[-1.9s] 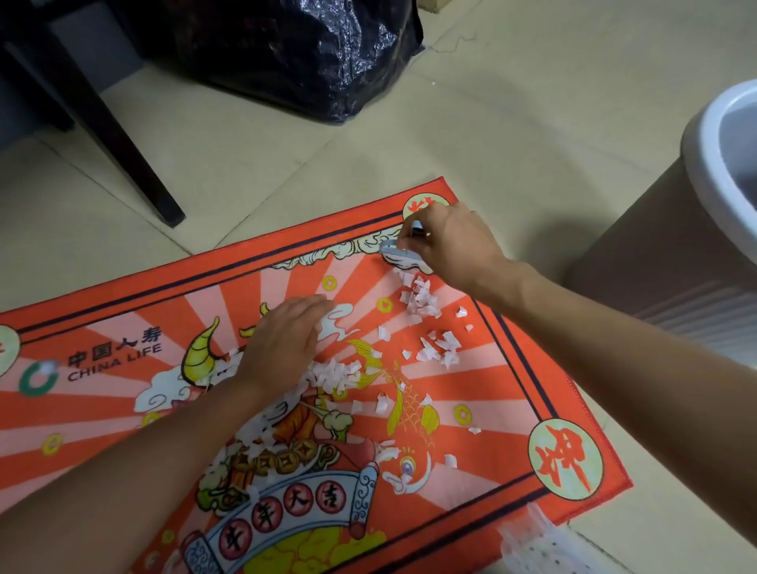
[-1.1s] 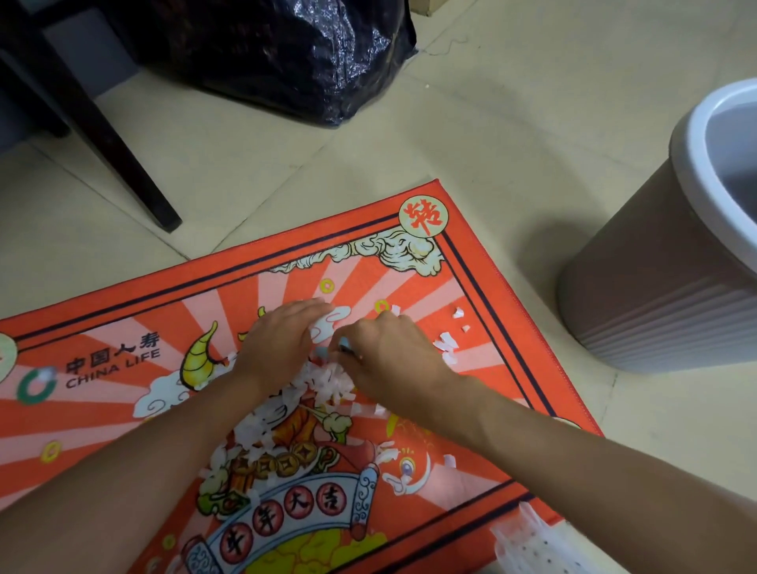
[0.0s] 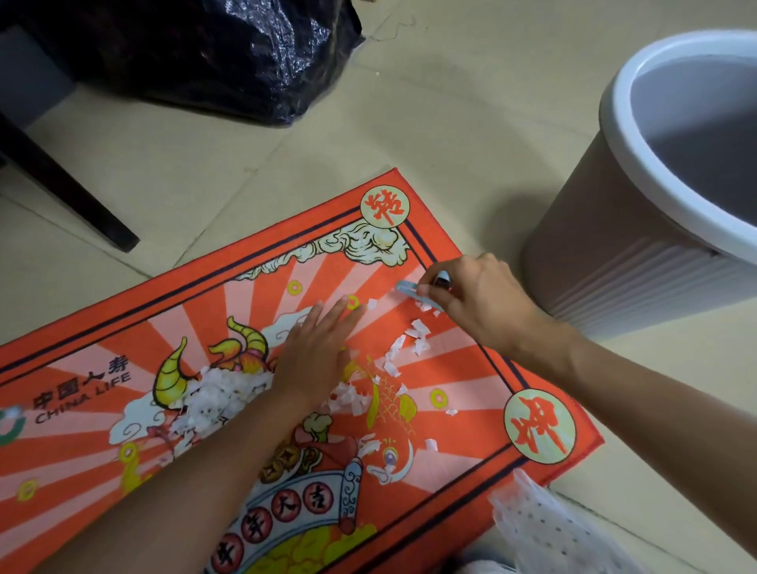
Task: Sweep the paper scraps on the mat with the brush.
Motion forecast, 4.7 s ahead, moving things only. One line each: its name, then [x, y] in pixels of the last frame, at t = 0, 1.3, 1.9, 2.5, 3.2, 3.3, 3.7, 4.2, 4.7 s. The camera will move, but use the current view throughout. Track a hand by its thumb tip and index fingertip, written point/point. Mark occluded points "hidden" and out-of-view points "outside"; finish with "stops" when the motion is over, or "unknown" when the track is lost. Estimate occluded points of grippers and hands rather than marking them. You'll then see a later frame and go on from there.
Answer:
small blue hand brush: [422, 292] [377, 274] [335, 341] [348, 306] [309, 309] [299, 320] [290, 366] [424, 380] [348, 402]
pile of white paper scraps: [237, 396] [237, 396] [298, 394] [294, 392] [294, 392] [290, 397] [279, 403] [219, 412] [228, 394]
left hand: [352, 346]/[361, 301] [316, 338]/[338, 303] [289, 345]/[298, 309] [279, 328]/[297, 310] [266, 330]/[286, 306] [260, 334]/[281, 307] [250, 348]/[279, 322] [308, 367]/[331, 348] [312, 366]/[351, 341]
right hand: [423, 281]/[423, 290] [377, 261]/[378, 265] [329, 328]/[342, 336] [340, 284]/[342, 292] [295, 291]/[312, 296] [288, 307]/[301, 313] [276, 339]/[287, 346] [411, 354]/[421, 363] [344, 400]/[345, 397]

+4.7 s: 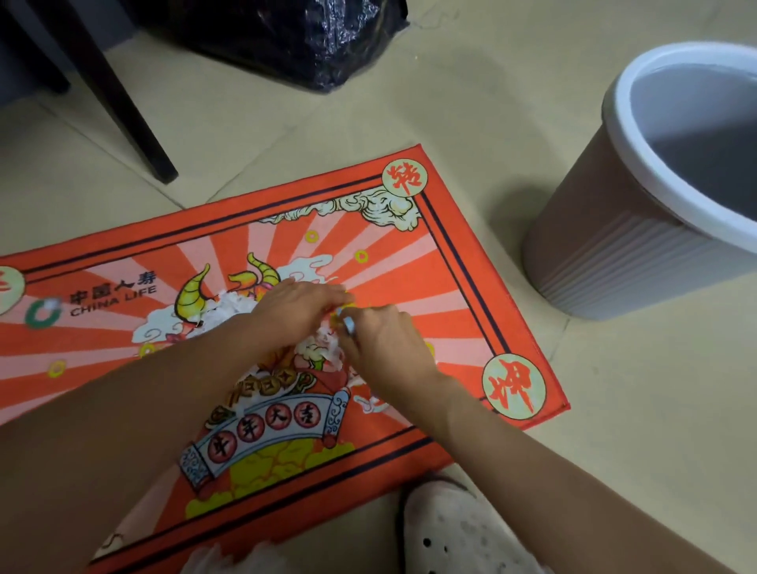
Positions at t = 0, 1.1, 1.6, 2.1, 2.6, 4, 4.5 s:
small blue hand brush: [347, 325] [437, 361] [350, 337] [268, 307] [322, 308] [463, 345] [435, 326]
pile of white paper scraps: [242, 310] [255, 341] [252, 338] [236, 337] [245, 333] stops
left hand: [317, 303]/[355, 289] [309, 445]/[311, 391] [297, 438]/[293, 384] [295, 448]/[294, 395] [304, 448]/[307, 397] [358, 431]/[370, 385] [331, 445]/[344, 397]
right hand: [344, 322]/[345, 323] [434, 349]/[437, 367] [348, 337]/[358, 347] [274, 312]/[281, 321] [309, 278]/[326, 295] [464, 321]/[450, 328] [439, 297]/[426, 306]

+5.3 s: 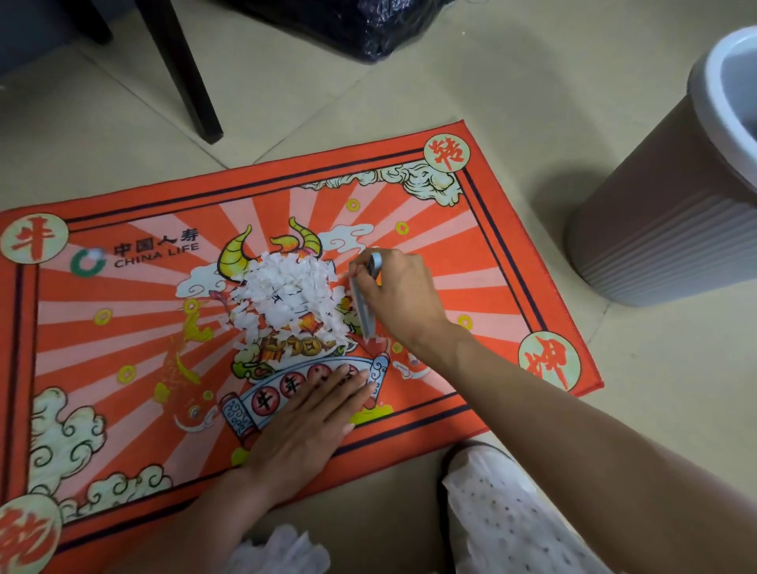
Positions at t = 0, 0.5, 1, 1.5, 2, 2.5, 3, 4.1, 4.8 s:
small blue hand brush: [365, 293] [434, 274] [362, 283] [464, 323] [403, 326] [331, 293] [371, 281] [265, 359] [268, 353]
pile of white paper scraps: [286, 298] [286, 297] [288, 300] [289, 299] [289, 299] [275, 295] [280, 298] [249, 292] [245, 291]
left hand: [347, 423]/[364, 383] [347, 420]/[369, 380] [347, 420]/[370, 379] [357, 415]/[373, 371] [351, 421]/[372, 383] [337, 429]/[375, 386] [344, 421]/[374, 383] [224, 438]/[204, 388] [213, 437]/[184, 386]
right hand: [365, 266]/[360, 280] [436, 243]/[427, 251] [359, 258]/[357, 272] [466, 304]/[456, 308] [399, 308]/[392, 317] [330, 291]/[326, 302] [369, 244]/[368, 259] [246, 331]/[251, 328] [243, 320]/[218, 291]

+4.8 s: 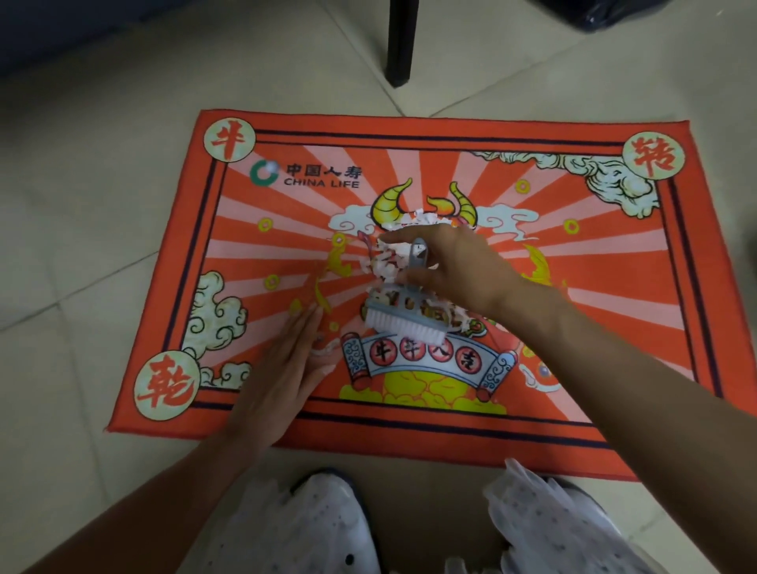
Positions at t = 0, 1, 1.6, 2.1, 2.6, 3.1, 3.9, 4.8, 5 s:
small blue hand brush: [409, 308] [403, 315] [377, 300] [401, 260] [355, 241] [394, 235] [376, 245] [413, 235] [426, 248]
pile of white paper scraps: [400, 240] [405, 245] [394, 258] [437, 273] [419, 262] [438, 268] [416, 268] [446, 261] [455, 271]
left hand: [332, 365]/[317, 310] [340, 391]/[307, 316] [281, 344]/[282, 303] [286, 342]/[284, 300] [321, 309]/[310, 268] [317, 312]/[310, 274] [317, 312]/[304, 270] [365, 306]/[358, 262] [364, 309]/[357, 264]
right hand: [398, 268]/[382, 232] [400, 285]/[390, 272] [376, 263]/[372, 256] [406, 221]/[397, 210] [369, 206]/[362, 206] [401, 193]/[393, 198] [384, 204]/[380, 212] [428, 194]/[422, 202] [435, 212]/[431, 211]

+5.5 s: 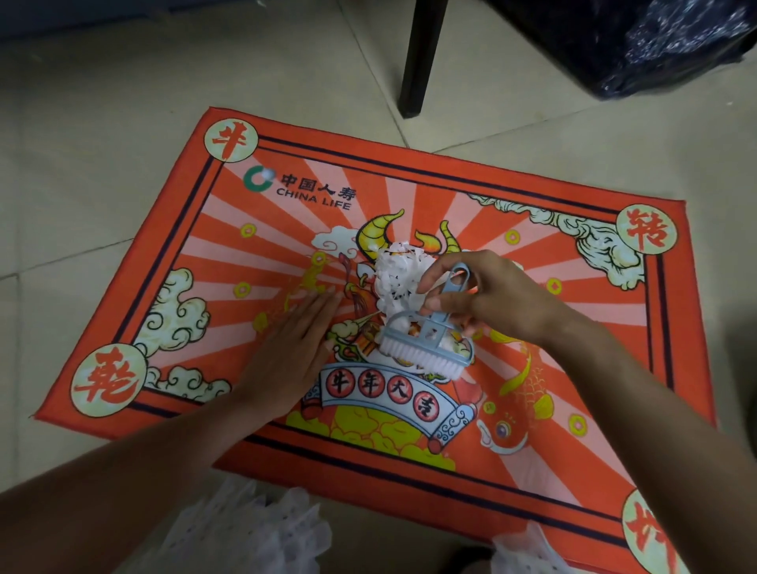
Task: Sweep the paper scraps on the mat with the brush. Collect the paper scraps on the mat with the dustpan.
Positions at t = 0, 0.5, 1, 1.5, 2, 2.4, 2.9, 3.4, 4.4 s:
small blue hand brush: [428, 337] [425, 305] [413, 324] [417, 332] [411, 301] [408, 296] [412, 324] [412, 300] [168, 304]
pile of white paper scraps: [406, 279] [404, 270] [401, 269] [398, 268] [396, 265] [394, 265] [398, 268] [396, 265] [411, 283]
left hand: [332, 338]/[334, 292] [331, 340]/[334, 292] [331, 338]/[333, 291] [331, 340]/[335, 292] [330, 342]/[335, 295] [329, 341]/[334, 294] [330, 341]/[334, 296] [329, 342]/[334, 295] [157, 381]/[147, 337]
right hand: [430, 301]/[425, 292] [428, 271]/[426, 261] [418, 288]/[410, 277] [412, 297]/[400, 287] [407, 271]/[399, 264] [401, 266]/[397, 258] [414, 294]/[410, 288] [409, 273]/[404, 264] [147, 279]/[144, 273]

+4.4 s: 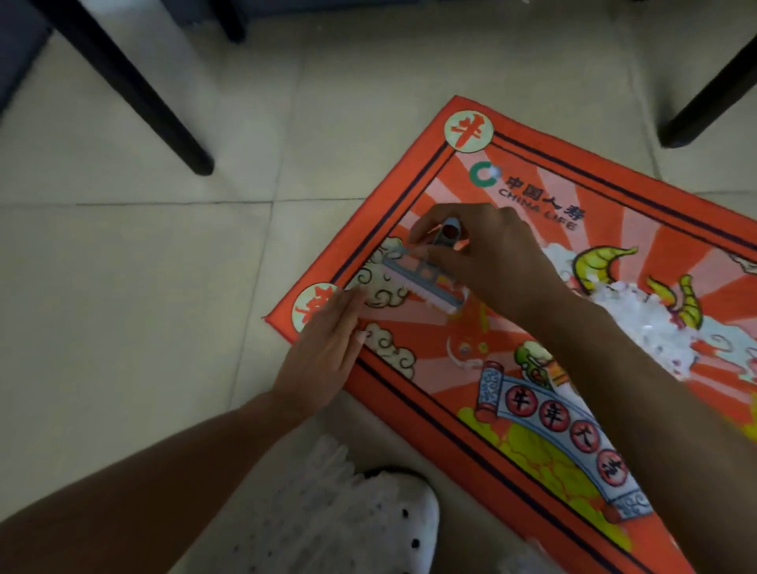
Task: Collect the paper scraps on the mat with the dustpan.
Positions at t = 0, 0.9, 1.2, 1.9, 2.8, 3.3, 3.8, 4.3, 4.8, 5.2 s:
small blue hand brush: [426, 275] [179, 382] [130, 429] [56, 478] [398, 237] [668, 240] outside outside outside [720, 330]
small blue dustpan: hidden outside outside outside [369, 307] [527, 318] [577, 355] [585, 327] [609, 327] [631, 332]
left hand: [364, 331]/[362, 290] [148, 477]/[129, 431] [123, 571]/[44, 539] [156, 569]/[38, 536] [380, 354]/[342, 267] [472, 358]/[463, 272] [513, 389]/[524, 296] [514, 381]/[522, 291] [523, 382]/[545, 292] [541, 389]/[594, 265]
right hand: [418, 247]/[417, 241] [160, 360]/[145, 366] [111, 415]/[111, 424] [27, 466]/[31, 476] [401, 213]/[390, 214] [685, 213]/[666, 210] outside outside outside [741, 295]/[713, 304]

